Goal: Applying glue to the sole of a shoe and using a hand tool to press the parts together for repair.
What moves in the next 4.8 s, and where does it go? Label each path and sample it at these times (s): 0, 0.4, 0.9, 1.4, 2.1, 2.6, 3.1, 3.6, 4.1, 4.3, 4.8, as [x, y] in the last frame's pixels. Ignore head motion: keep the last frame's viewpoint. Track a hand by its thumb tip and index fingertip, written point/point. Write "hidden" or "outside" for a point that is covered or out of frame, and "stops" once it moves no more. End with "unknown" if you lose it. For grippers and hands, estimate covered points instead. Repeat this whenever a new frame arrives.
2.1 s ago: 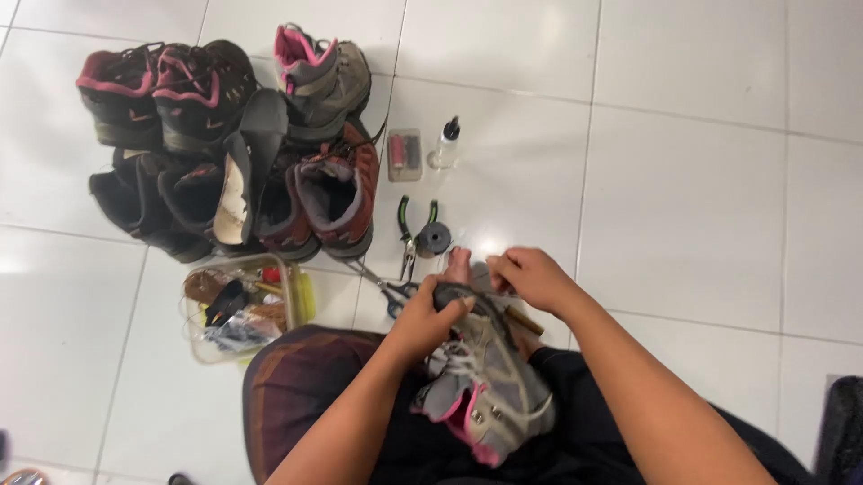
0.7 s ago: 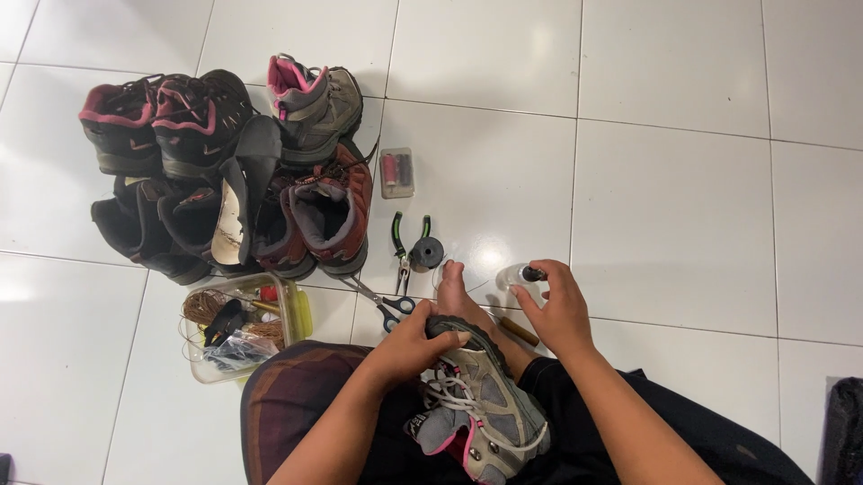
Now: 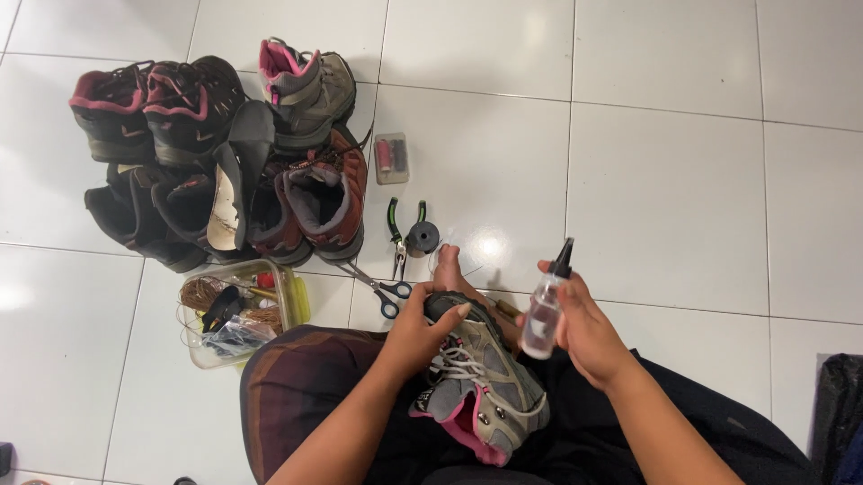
grey and pink hiking shoe: [483, 380] [476, 386] [477, 383] [479, 383] [478, 388] [479, 377] [478, 375] [481, 375] [488, 383] [487, 385] [502, 382]
clear glue bottle with black nozzle: [545, 310] [538, 351] [536, 339] [552, 332] [523, 346] [551, 309] [549, 310] [548, 309] [548, 290] [535, 298] [473, 289]
left hand: [467, 309]/[443, 295] [469, 319]/[441, 290] [463, 318]/[440, 290] [465, 317]/[439, 291] [466, 319]/[465, 308] [468, 315]/[476, 302] [468, 316]/[477, 303] [471, 315]/[477, 301] [463, 320]/[441, 309] [456, 325]/[432, 315] [496, 302]/[488, 271]
right hand: [563, 282]/[537, 269] [536, 356]/[526, 320] [539, 373]/[539, 330] [557, 344]/[564, 319] [497, 365]/[508, 319] [555, 297]/[545, 309] [557, 296]/[543, 308] [560, 294]/[544, 308] [573, 266]/[538, 272] [563, 275]/[529, 281] [528, 261]/[473, 283]

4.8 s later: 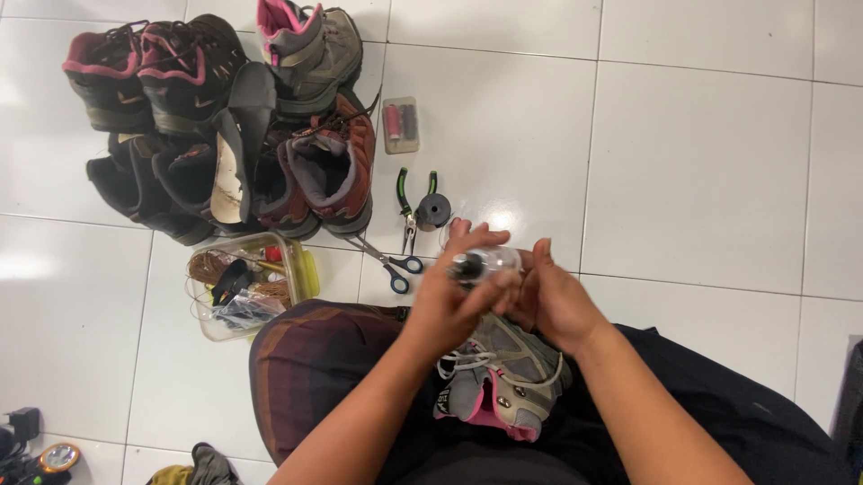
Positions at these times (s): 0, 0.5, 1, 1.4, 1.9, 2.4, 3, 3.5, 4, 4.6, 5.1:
clear glue bottle with black nozzle: [485, 265] [439, 300] [496, 319] [501, 324] [503, 327] [511, 335] [560, 367] [565, 380] stops
wooden-handled awl: [523, 284] [528, 283] [653, 297] [661, 320] [652, 330] [647, 301] [697, 283] [699, 282] [689, 282] [679, 279] [680, 279]
left hand: [510, 280]/[502, 247] [471, 316]/[464, 291] [515, 331]/[522, 310] [512, 347]/[522, 315] [520, 345]/[522, 319] [536, 344]/[535, 325] [593, 384]/[570, 368] [621, 406]/[563, 397] [617, 401]/[557, 396] [613, 397]/[573, 392] [615, 398]/[576, 399]
right hand: [544, 235]/[485, 258] [534, 295]/[538, 287] [671, 281]/[647, 284] [672, 313]/[664, 298] [651, 326]/[654, 308] [647, 287]/[646, 284] [715, 258]/[683, 266] [757, 271]/[664, 283] [736, 267]/[657, 282] [718, 261]/[647, 276] [716, 258]/[647, 277]

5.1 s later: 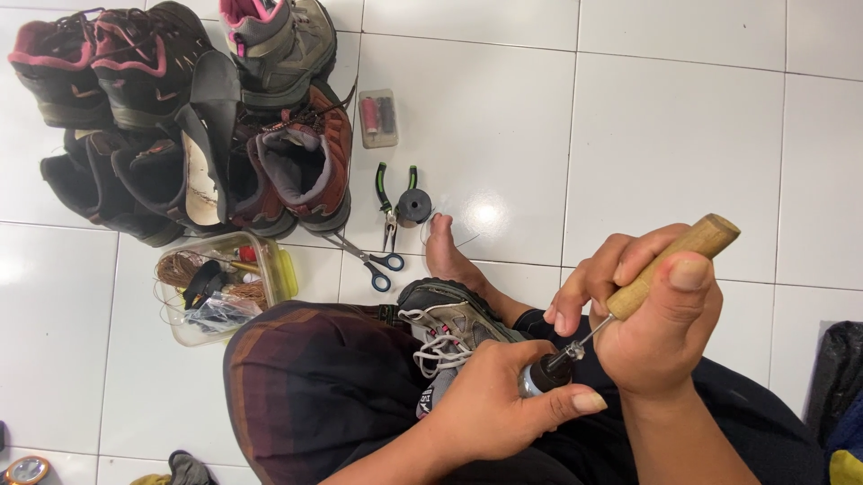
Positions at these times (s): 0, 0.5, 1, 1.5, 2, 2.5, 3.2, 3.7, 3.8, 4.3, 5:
clear glue bottle with black nozzle: [542, 376] [542, 374] [542, 376] [550, 385] [547, 375] [548, 379] [482, 422] [466, 364] [465, 361] [445, 342] [535, 272]
wooden-handled awl: [658, 275] [637, 288] [639, 311] [710, 367] [750, 340] [724, 342] [713, 242] [710, 218] [650, 218] [535, 249] [534, 253]
left hand: [595, 396]/[557, 396] [594, 399]/[552, 395] [597, 414]/[560, 371] [605, 445]/[601, 382] [604, 436]/[521, 386] [607, 431]/[527, 387] [529, 447]/[489, 434] [516, 406]/[486, 364] [513, 401]/[488, 362] [475, 354]/[472, 334] [481, 276]/[450, 217]
right hand: [693, 255]/[626, 273] [659, 271]/[603, 289] [667, 314]/[602, 315] [747, 365]/[664, 353] outside/[754, 273] [812, 269]/[718, 312] [688, 266]/[615, 255] [761, 168]/[711, 202] [682, 183]/[648, 202] [546, 252]/[554, 257] [538, 305]/[529, 258]

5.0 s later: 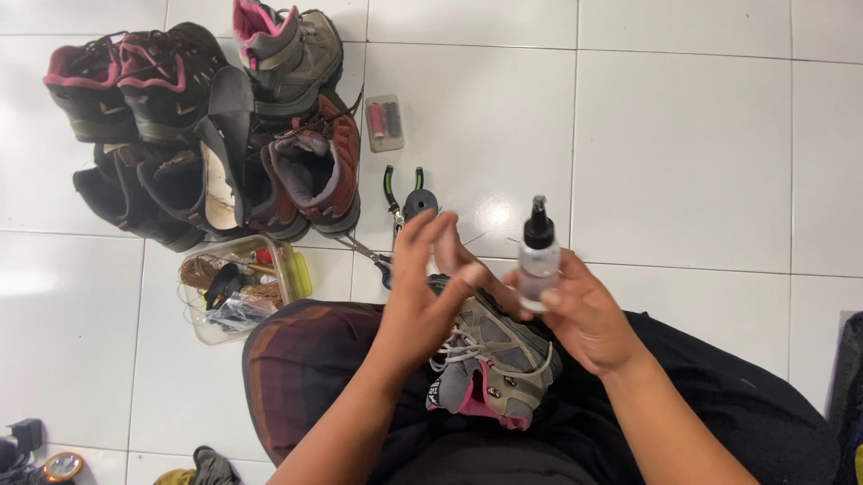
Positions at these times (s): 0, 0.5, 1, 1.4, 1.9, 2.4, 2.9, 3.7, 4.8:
grey and pink hiking shoe: [496, 358] [482, 354] [481, 352] [481, 353] [481, 353] [482, 352] [481, 352] [480, 353] [488, 382]
clear glue bottle with black nozzle: [538, 263] [562, 303] [549, 279] [540, 294] [524, 310] [545, 308] [555, 295] [567, 278] [548, 378]
left hand: [482, 265]/[453, 211] [461, 286]/[425, 260] [451, 292]/[425, 262] [451, 292]/[425, 260] [453, 291]/[427, 261] [457, 291]/[431, 262] [458, 292]/[437, 261] [456, 289]/[435, 250] [506, 309]/[518, 299]
right hand: [541, 294]/[533, 250] [585, 294]/[559, 282] [564, 270]/[550, 275] [523, 305]/[551, 273] [495, 319]/[523, 291] [526, 313]/[552, 294] [552, 289]/[560, 290] [576, 284]/[580, 251] [542, 382]/[527, 325]

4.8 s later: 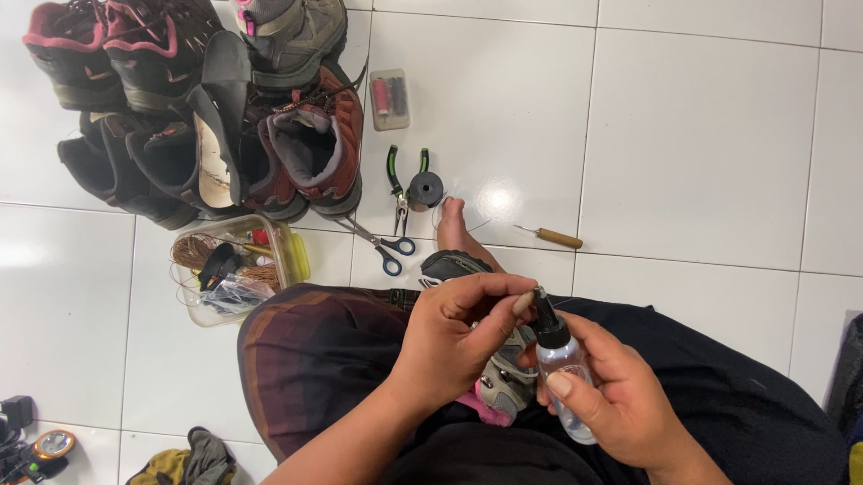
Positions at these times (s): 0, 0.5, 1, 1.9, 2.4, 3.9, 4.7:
clear glue bottle with black nozzle: [564, 375] [572, 391] [584, 396] [549, 381] [551, 360] [445, 337] [392, 361]
left hand: [523, 301]/[536, 291] [521, 306]/[523, 304] [535, 293]/[533, 289] [540, 428]/[554, 384] [525, 373]/[546, 302] [432, 291]/[456, 310] [381, 304]/[403, 353]
right hand: [556, 378]/[540, 317] [576, 379]/[521, 347] [598, 395]/[529, 377] [537, 391]/[531, 347] [552, 374]/[522, 326] [521, 282]/[504, 272] [466, 336]/[434, 281]

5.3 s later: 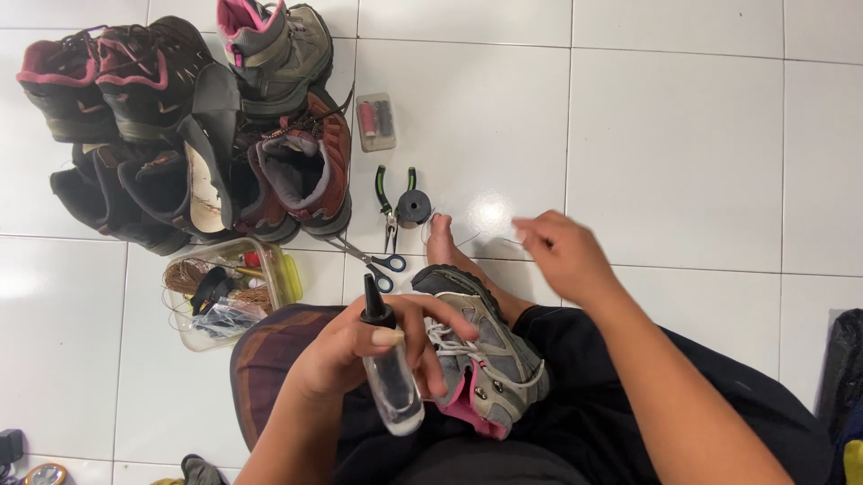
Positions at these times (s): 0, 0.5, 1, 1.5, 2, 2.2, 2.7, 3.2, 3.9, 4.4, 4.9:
clear glue bottle with black nozzle: [388, 369] [395, 333] [474, 328] [482, 338] [486, 336] [488, 335] [492, 334] [494, 332] [515, 340] [537, 345] [559, 370]
wooden-handled awl: [536, 250] [536, 250] [607, 267] [612, 297] [601, 301] [594, 293] [590, 280] [580, 278] [559, 275] [579, 271] [648, 329]
left hand: [396, 336]/[412, 364] [420, 330]/[430, 338] [508, 334]/[480, 336] [517, 342]/[494, 339] [518, 337]/[489, 347] [518, 330]/[487, 346] [519, 329]/[492, 346] [522, 326]/[492, 347] [540, 341]/[517, 357] [560, 358]/[544, 374] [598, 397]/[553, 390]
right hand: [523, 232]/[513, 223] [544, 272]/[548, 249] [603, 269]/[605, 258] [611, 275]/[611, 289] [585, 282]/[600, 292] [579, 270]/[595, 286] [576, 255]/[596, 277] [570, 245]/[571, 289] [536, 253]/[548, 274] [558, 257]/[564, 280] [649, 308]/[636, 318]

